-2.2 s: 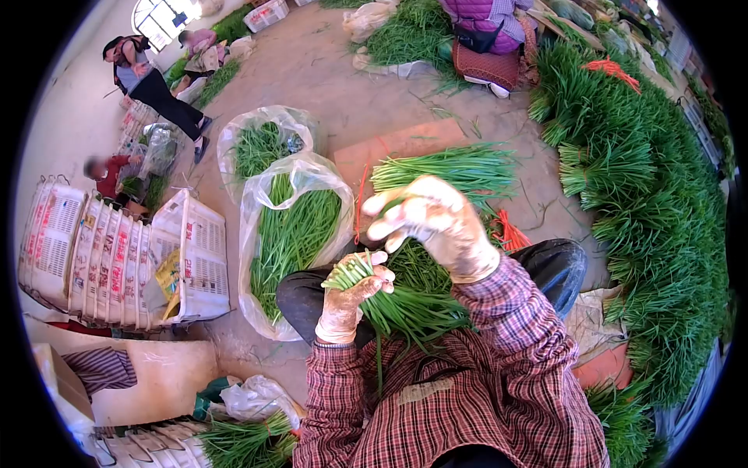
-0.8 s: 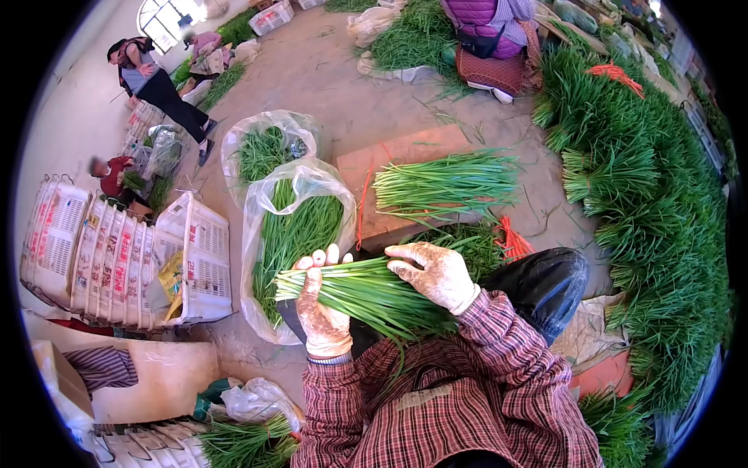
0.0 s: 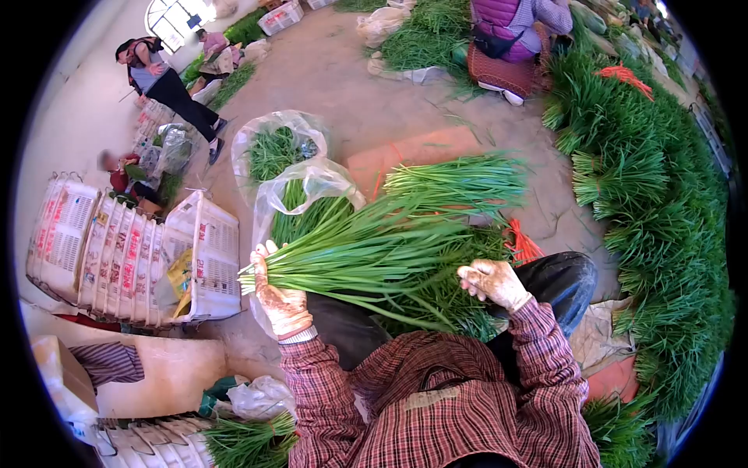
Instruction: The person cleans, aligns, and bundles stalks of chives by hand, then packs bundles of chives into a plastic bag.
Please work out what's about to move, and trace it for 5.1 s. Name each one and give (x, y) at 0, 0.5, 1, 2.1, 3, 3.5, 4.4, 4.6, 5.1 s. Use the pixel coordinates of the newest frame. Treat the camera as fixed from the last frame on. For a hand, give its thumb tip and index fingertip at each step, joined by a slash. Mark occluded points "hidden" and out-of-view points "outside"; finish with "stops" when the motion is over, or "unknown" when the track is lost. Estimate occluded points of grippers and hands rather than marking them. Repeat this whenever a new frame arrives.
bunch of green chives: (345, 255) (346, 268) (360, 290) (334, 273) (329, 267) (329, 278) (347, 287) stops
left hand: (255, 257)/(258, 249) (266, 260)/(269, 249) (315, 255)/(317, 247) (238, 264)/(238, 251) (249, 265)/(250, 255) (268, 265)/(267, 260) (293, 262)/(287, 258) (290, 263)/(286, 258) (287, 266)/(283, 260)
right hand: (459, 272)/(465, 285) (429, 291)/(428, 273) (364, 279)/(357, 263) (488, 268)/(491, 250) (409, 312)/(405, 300) (377, 290)/(384, 281) (403, 285)/(401, 282) (415, 275)/(413, 276) (467, 258)/(463, 258)

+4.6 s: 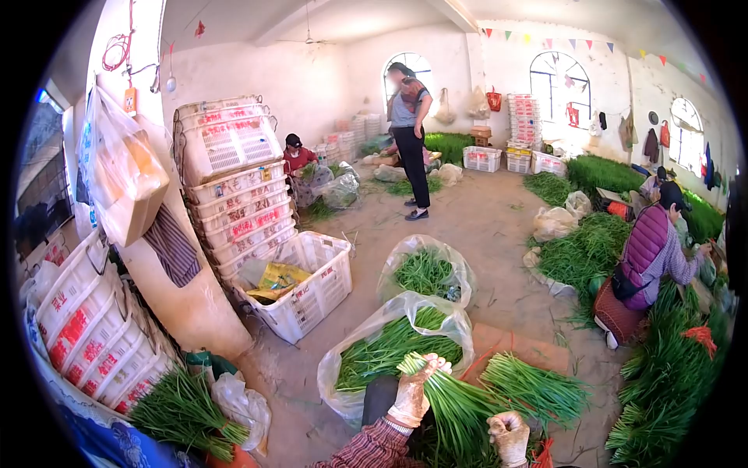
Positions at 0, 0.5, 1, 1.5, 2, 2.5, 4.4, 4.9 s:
bunch of green chives: (453, 402) (452, 405) (453, 411) (477, 437) (481, 448) (473, 459) (437, 374) (474, 413)
left hand: (434, 363)/(433, 358) (427, 362)/(426, 357) (441, 373)/(440, 367) (492, 429)/(498, 419) (491, 447)/(501, 436) (490, 441)/(496, 429) (382, 335)/(387, 328) (481, 391)/(480, 382)
right hand: (496, 420)/(493, 420) (531, 427)/(526, 428) (498, 448)/(492, 445) (507, 412)/(523, 382) (472, 421)/(488, 386) (467, 426)/(481, 400) (490, 422)/(494, 413) (458, 429)/(496, 391)

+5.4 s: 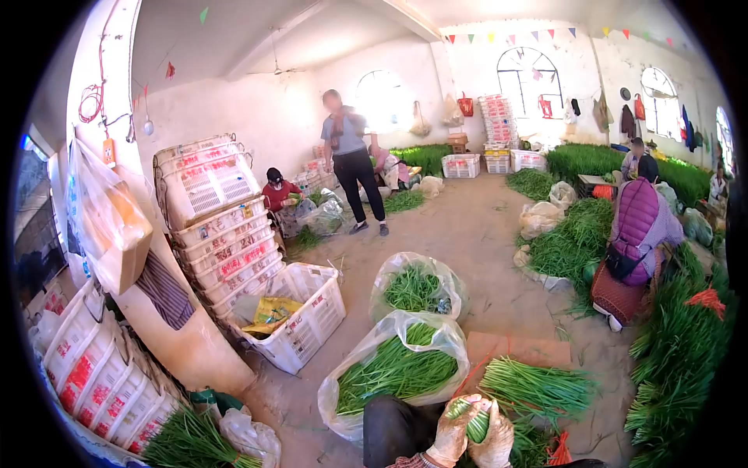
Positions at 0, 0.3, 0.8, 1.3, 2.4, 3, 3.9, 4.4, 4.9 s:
bunch of green chives: (477, 427) (475, 432) (472, 436) (525, 419) (533, 393) (534, 399) (532, 395) stops
left hand: (472, 411)/(474, 400) (473, 416)/(476, 407) (465, 411)/(468, 410) (400, 384)/(419, 371) (517, 423)/(519, 407) (516, 425)/(513, 420) (518, 429)/(512, 414) (513, 426)/(508, 421) (509, 446)/(510, 441)
right hand: (470, 427)/(496, 401) (468, 434)/(493, 408) (463, 441)/(486, 415) (528, 410)/(531, 386) (533, 389)/(531, 372) (535, 399)/(533, 379) (516, 393)/(531, 378) (509, 395)/(524, 386) (512, 397)/(521, 391)

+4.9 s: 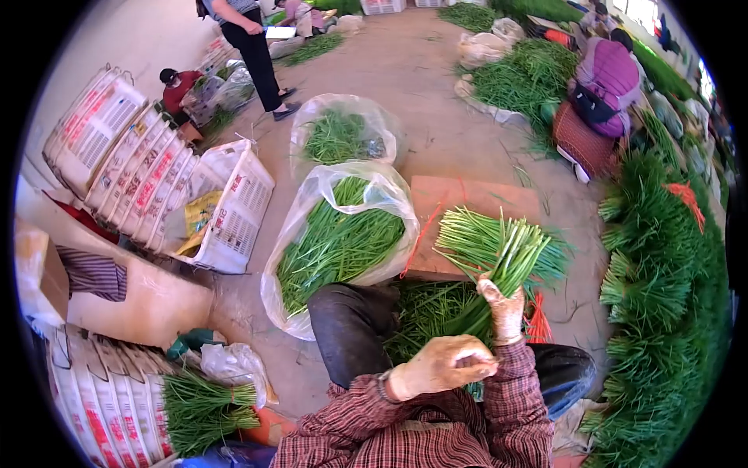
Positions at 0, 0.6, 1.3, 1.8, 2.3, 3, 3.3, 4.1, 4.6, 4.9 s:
bunch of green chives: (503, 278) (513, 211) (505, 225) (512, 225) (496, 220) hidden hidden hidden hidden hidden
large clear plastic bag of long chives: (337, 246) (337, 246) (337, 246) (337, 246) (337, 246) (343, 238) (356, 227) (353, 202) stops
left hand: (488, 373)/(488, 362) (335, 394)/(336, 391) (356, 351)/(357, 343) (371, 318)/(370, 311) (349, 372)/(348, 366) (322, 235)/(314, 227) (326, 190)/(314, 186) (354, 188)/(340, 179) (357, 187)/(347, 182) (353, 187)/(336, 178)
right hand: (482, 280)/(492, 268) (501, 218)/(501, 184) (474, 234)/(484, 205) (465, 239)/(474, 207) (464, 237)/(472, 204) (380, 205)/(376, 187) (401, 168)/(401, 143) (389, 160)/(388, 137) (383, 159)/(384, 138) (393, 156)/(397, 134)

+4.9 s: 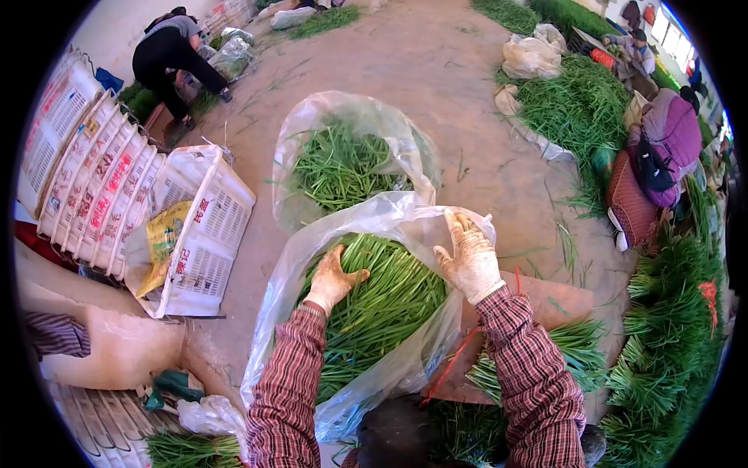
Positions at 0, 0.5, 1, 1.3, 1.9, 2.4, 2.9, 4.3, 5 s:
large clear plastic bag of long chives: (365, 307) (341, 314) (364, 312) (368, 309) (374, 309) (359, 312) stops
bunch of green chives: hidden hidden hidden hidden (357, 278) (327, 315) hidden (336, 315) (330, 320)
left hand: (365, 271)/(337, 246) (408, 310)/(375, 276) (370, 273)/(345, 248) (374, 269)/(342, 236) (362, 267)/(345, 249) (345, 304)/(322, 282) (333, 305)/(328, 280) (314, 295)/(315, 280) (325, 305)/(313, 286)
right hand: (439, 249)/(452, 210) (450, 257)/(462, 217) (455, 263)/(466, 222) (451, 262)/(460, 223) (446, 260)/(457, 222) (422, 280)/(429, 248) (378, 268)/(392, 247) (381, 288)/(383, 272) (402, 288)/(416, 261)

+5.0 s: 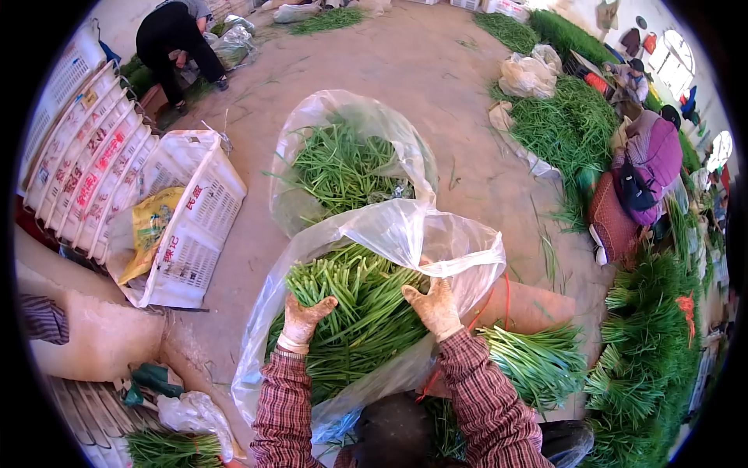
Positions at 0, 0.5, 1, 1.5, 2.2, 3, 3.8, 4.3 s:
bunch of green chives: (333, 316) (331, 314) (368, 330) (377, 352) outside outside outside outside
left hand: (329, 300)/(317, 281) (333, 306)/(319, 284) (369, 345)/(365, 307) (405, 292)/(411, 292) (443, 410)/(442, 344) outside outside outside
right hand: (407, 287)/(421, 261) (367, 298)/(388, 251) (352, 328)/(366, 285) (385, 330)/(367, 321) outside outside/(543, 467) outside outside/(507, 465)

